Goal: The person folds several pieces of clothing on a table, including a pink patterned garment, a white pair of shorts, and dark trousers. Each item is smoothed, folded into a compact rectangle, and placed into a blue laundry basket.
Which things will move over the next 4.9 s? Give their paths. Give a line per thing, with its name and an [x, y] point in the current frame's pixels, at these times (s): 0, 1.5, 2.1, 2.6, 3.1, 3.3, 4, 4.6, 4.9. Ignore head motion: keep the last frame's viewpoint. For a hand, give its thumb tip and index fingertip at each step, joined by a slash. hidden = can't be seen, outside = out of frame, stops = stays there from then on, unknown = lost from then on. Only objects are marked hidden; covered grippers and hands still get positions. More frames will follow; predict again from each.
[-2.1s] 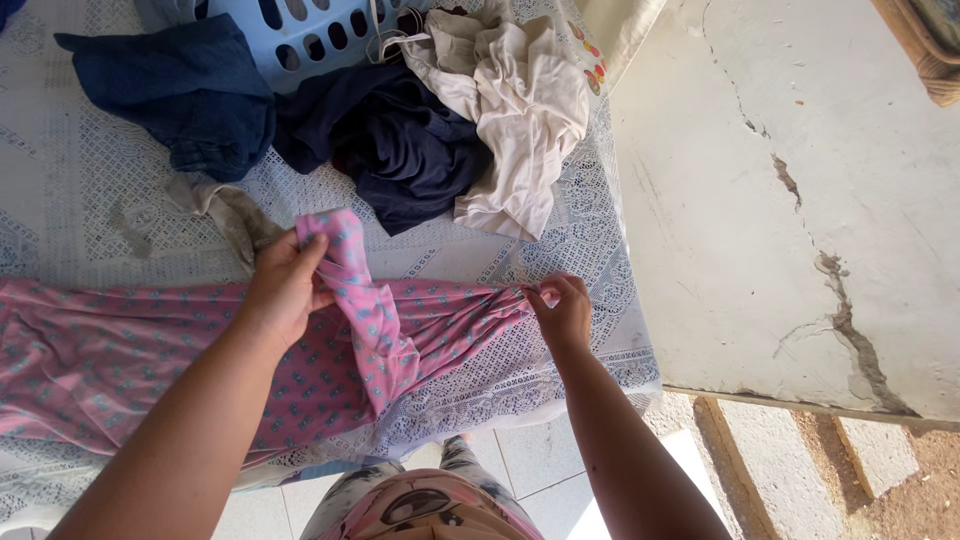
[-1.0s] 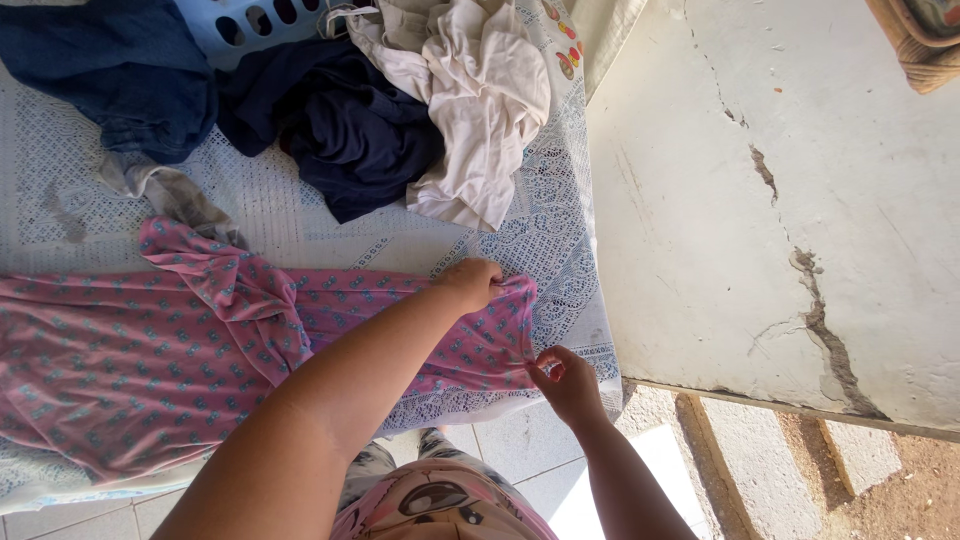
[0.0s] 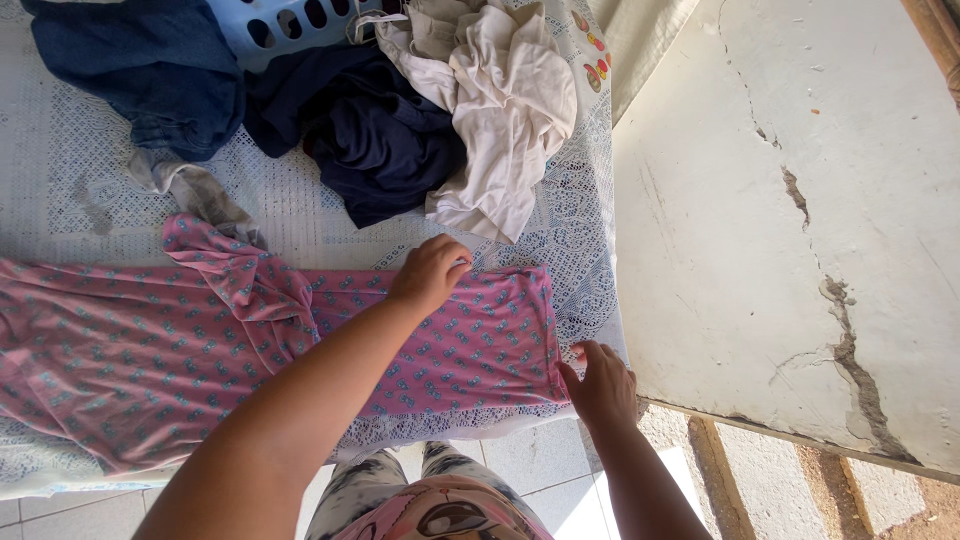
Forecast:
pink patterned pants: [240, 345] [238, 341] [204, 348] [210, 315] [227, 316] [232, 314] [268, 329] [278, 329] [244, 339]
left hand: [469, 267]/[465, 259] [250, 275]/[206, 273] [369, 359]/[380, 335] [399, 342]/[439, 302] [455, 252]/[450, 248] [501, 251]/[495, 249] [539, 267]/[540, 266] [537, 268]/[543, 257] [455, 286]/[460, 273]
right hand: [560, 367]/[576, 351] [427, 334]/[448, 285] [413, 315]/[399, 314] [508, 354]/[504, 352] [525, 374]/[524, 369] [532, 383]/[532, 379] [535, 398]/[542, 399] [536, 405]/[568, 381] [462, 339]/[463, 296]

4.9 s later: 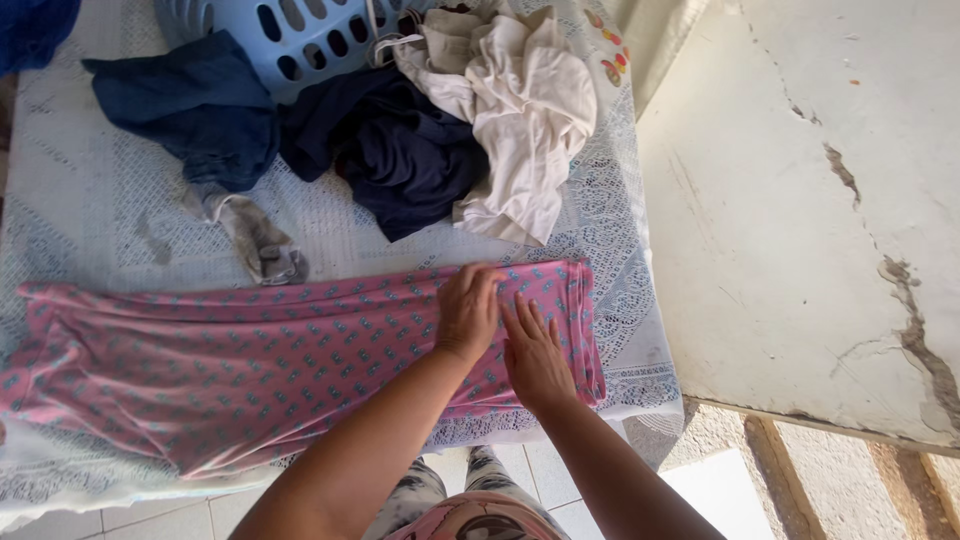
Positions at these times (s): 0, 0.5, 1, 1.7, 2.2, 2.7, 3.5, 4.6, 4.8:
pink patterned pants: [307, 357] [308, 365] [314, 363] [303, 353] [312, 359] [303, 355] [297, 343] [262, 320] [266, 319]
left hand: [497, 291]/[501, 278] [385, 416]/[378, 405] [316, 306]/[315, 300] [287, 297]/[286, 276] [298, 299]/[301, 290] [289, 428]/[234, 357] [223, 329]/[188, 276] [116, 408]/[41, 404] [60, 404]/[21, 389]
right hand: [507, 342]/[505, 300] [516, 319]/[547, 270] [402, 306]/[399, 269] [424, 265]/[422, 270] [400, 298]/[383, 271] [438, 390]/[470, 304] [361, 290]/[380, 237] [294, 408]/[275, 334] [277, 424]/[235, 369]

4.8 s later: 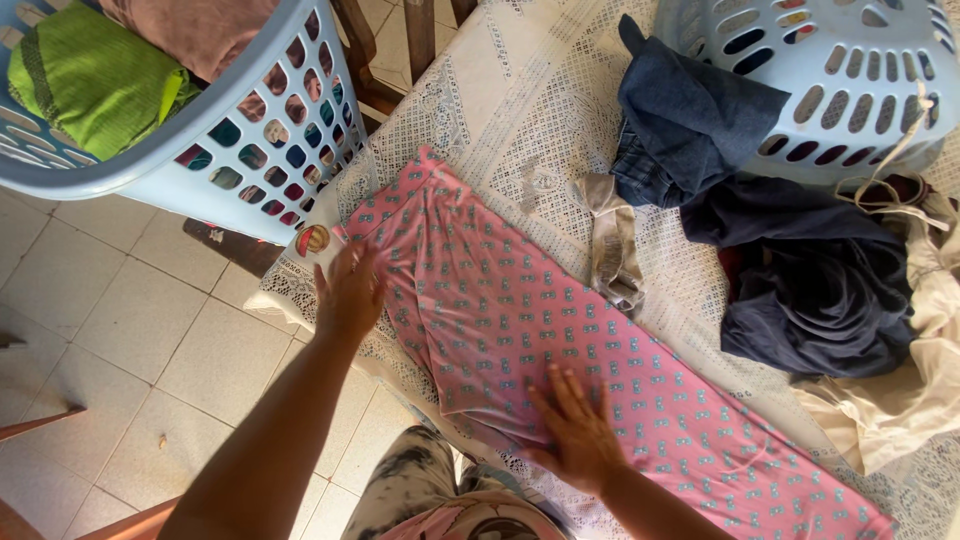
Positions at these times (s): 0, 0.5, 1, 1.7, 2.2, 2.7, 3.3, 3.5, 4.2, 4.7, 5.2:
pink patterned pants: [578, 360] [568, 350] [530, 352] [552, 368] [558, 369] [556, 366] [557, 370] [553, 362] [565, 375] stops
left hand: [387, 274]/[377, 242] [340, 220]/[331, 219] [373, 301]/[394, 291] [428, 359]/[454, 332] [466, 339]/[470, 334] [479, 317]/[495, 305] [438, 339]/[480, 312] [407, 314]/[450, 285] [457, 262]/[473, 222] [456, 248]/[471, 192] [493, 339]/[521, 296]
right hand: [520, 449]/[531, 380] [453, 402]/[452, 367] [424, 393]/[425, 363] [477, 366]/[485, 350] [510, 408]/[516, 399] [542, 380]/[549, 369] [499, 419]/[548, 388] [517, 439]/[571, 415] [492, 347]/[535, 320] [549, 362]/[601, 342] [515, 347]/[562, 325]

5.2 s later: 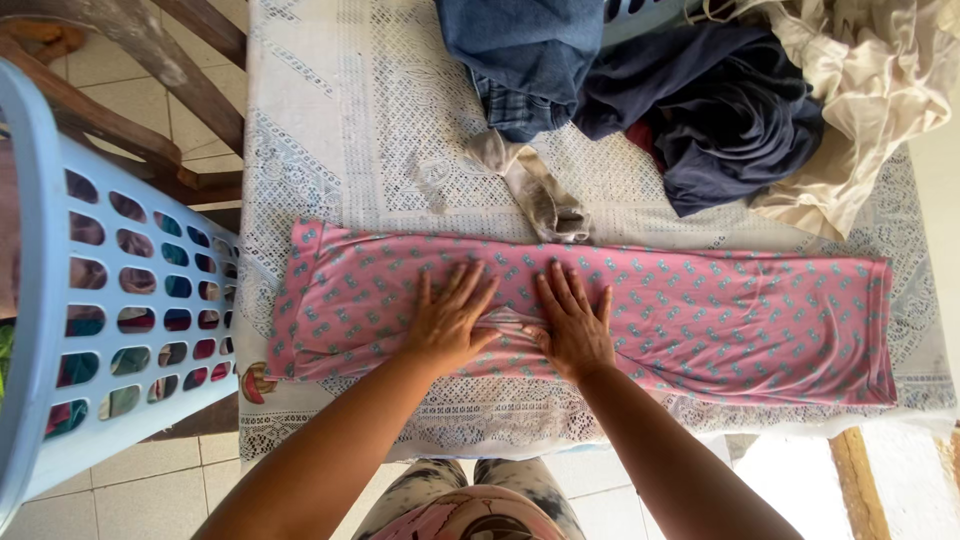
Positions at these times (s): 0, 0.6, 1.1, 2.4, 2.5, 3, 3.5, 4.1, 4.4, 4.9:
pink patterned pants: [585, 315] [546, 320] [584, 320] [581, 316] [587, 320] [603, 316] [627, 325] stops
left hand: [499, 333]/[492, 277] [376, 310]/[353, 252] [320, 316]/[272, 301] [342, 233]/[330, 204] [357, 236]/[351, 209] [369, 218]/[373, 201] [473, 241]/[481, 224] [427, 239]/[443, 209] [480, 245]/[479, 231] [474, 248]/[476, 217]
right hand: [521, 323]/[542, 273] [665, 350]/[696, 308] [592, 382]/[600, 339] [333, 342]/[332, 324] [332, 343]/[334, 323] [344, 337]/[347, 329] [464, 364]/[468, 356] [480, 384]/[529, 356] [476, 353]/[505, 329] [485, 373]/[514, 338]

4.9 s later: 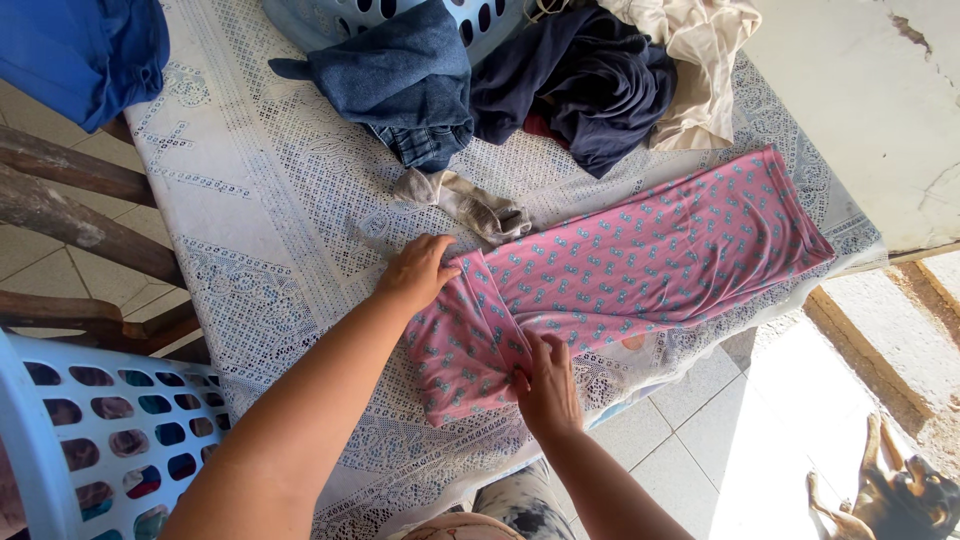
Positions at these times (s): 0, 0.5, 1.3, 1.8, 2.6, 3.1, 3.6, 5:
pink patterned pants: [615, 278] [612, 274] [634, 270] [660, 263] [672, 257] [660, 255] [682, 251] [722, 224]
left hand: [457, 269]/[446, 241] [415, 280]/[399, 269] [447, 261]/[455, 250] [566, 207]/[549, 207] [573, 222]/[577, 196] [512, 305]/[553, 235] [528, 250]/[548, 235] [661, 187]/[669, 161]
right hand: [518, 375]/[528, 332] [435, 410]/[444, 347] [504, 382]/[504, 353] [641, 337]/[607, 317] [622, 342]/[690, 310] [538, 379]/[567, 298] [591, 336]/[590, 299] [720, 271]/[780, 237]

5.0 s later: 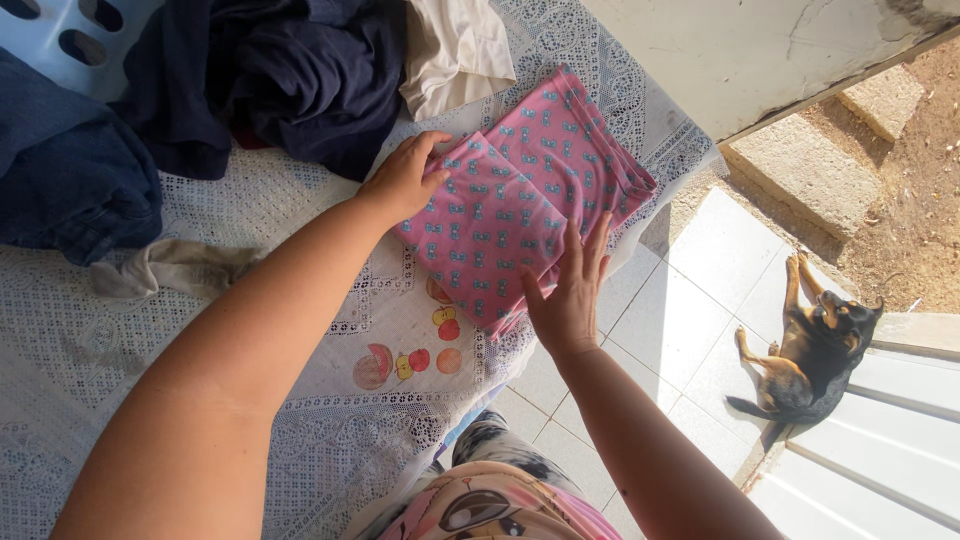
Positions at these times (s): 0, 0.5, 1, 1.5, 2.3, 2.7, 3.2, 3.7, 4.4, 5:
pink patterned pants: [518, 210] [514, 235] [533, 233] [514, 223] [577, 169] [577, 180] [570, 163] [375, 222] outside outside
left hand: [445, 176]/[444, 139] [420, 284]/[450, 203] [470, 258]/[491, 174] [385, 267]/[442, 214] [562, 62]/[539, 87] [556, 125]/[526, 89] [568, 114]/[555, 102] [297, 299]/[270, 169] outside outside
right hand: [524, 274]/[572, 220] [471, 387]/[490, 288] [562, 257]/[610, 205] [483, 359]/[477, 283] [682, 197]/[639, 179] [625, 199]/[631, 201] [623, 195]/[618, 196] [503, 194]/[411, 163] outside outside

